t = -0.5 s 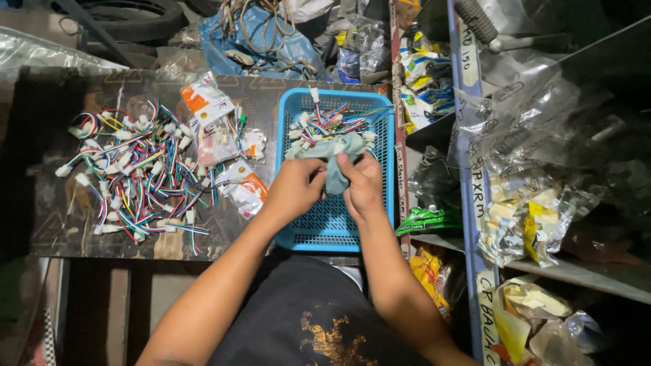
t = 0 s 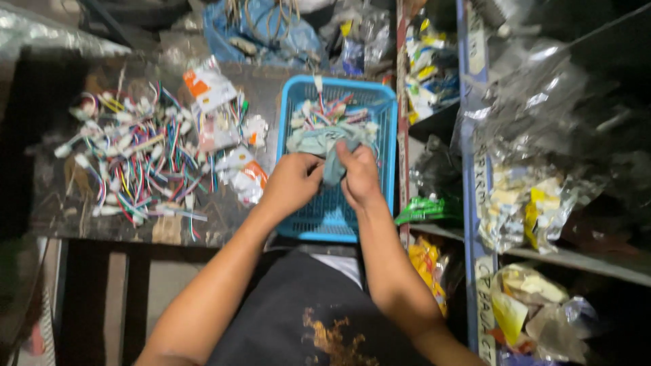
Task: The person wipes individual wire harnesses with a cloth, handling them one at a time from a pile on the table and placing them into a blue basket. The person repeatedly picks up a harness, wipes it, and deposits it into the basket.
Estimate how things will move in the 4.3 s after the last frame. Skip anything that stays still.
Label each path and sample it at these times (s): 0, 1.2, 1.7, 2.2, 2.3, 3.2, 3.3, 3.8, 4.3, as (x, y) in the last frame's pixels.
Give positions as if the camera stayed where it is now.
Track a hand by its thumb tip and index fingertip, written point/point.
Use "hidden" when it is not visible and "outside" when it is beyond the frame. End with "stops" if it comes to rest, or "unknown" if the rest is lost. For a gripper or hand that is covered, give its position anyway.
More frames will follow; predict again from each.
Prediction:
pale green cloth: (334, 153) (308, 165) (227, 174) (220, 173) (224, 167) (236, 157) (233, 159) (257, 142) (287, 146)
multicolored wire harness with white connectors: hidden hidden hidden hidden hidden (196, 142) (196, 142) (205, 134) (244, 154)
left hand: (323, 170)/(325, 174) (300, 178)/(303, 179) (227, 180)/(233, 181) (201, 163)/(205, 155) (209, 162)/(215, 164) (196, 181)/(189, 165) (198, 179)/(189, 162) (194, 148)/(190, 134) (236, 165)/(230, 153)
right hand: (336, 137)/(339, 155) (311, 150)/(315, 125) (228, 173)/(216, 159) (218, 167)/(216, 152) (220, 156)/(217, 145) (239, 146)/(242, 148) (238, 148)/(240, 149) (291, 130)/(273, 127) (351, 141)/(308, 121)

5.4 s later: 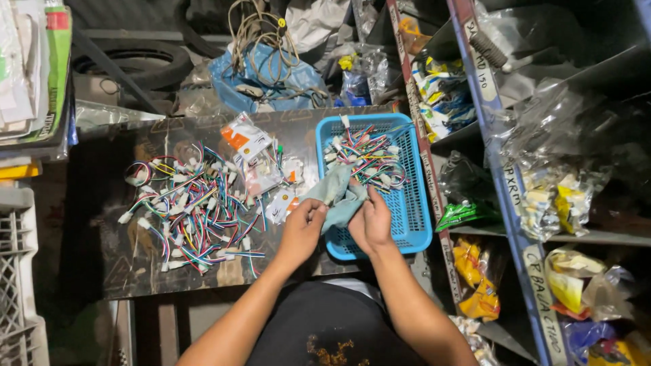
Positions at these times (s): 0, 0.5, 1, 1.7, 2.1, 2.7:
pale green cloth: (338, 196) (313, 201) (344, 196) (375, 206) stops
multicolored wire harness with white connectors: (323, 206) (311, 211) (344, 210) (370, 201) (371, 197) (356, 192)
left hand: (321, 210)/(326, 211) (310, 213)/(314, 214) (352, 216)/(353, 214) (373, 211)/(374, 209) (374, 210)/(374, 209) (359, 201)/(355, 206)
right hand: (370, 186)/(351, 177) (348, 199)/(324, 185) (368, 183)/(359, 184) (379, 204)/(376, 196) (381, 200)/(375, 195) (394, 193)/(386, 186)

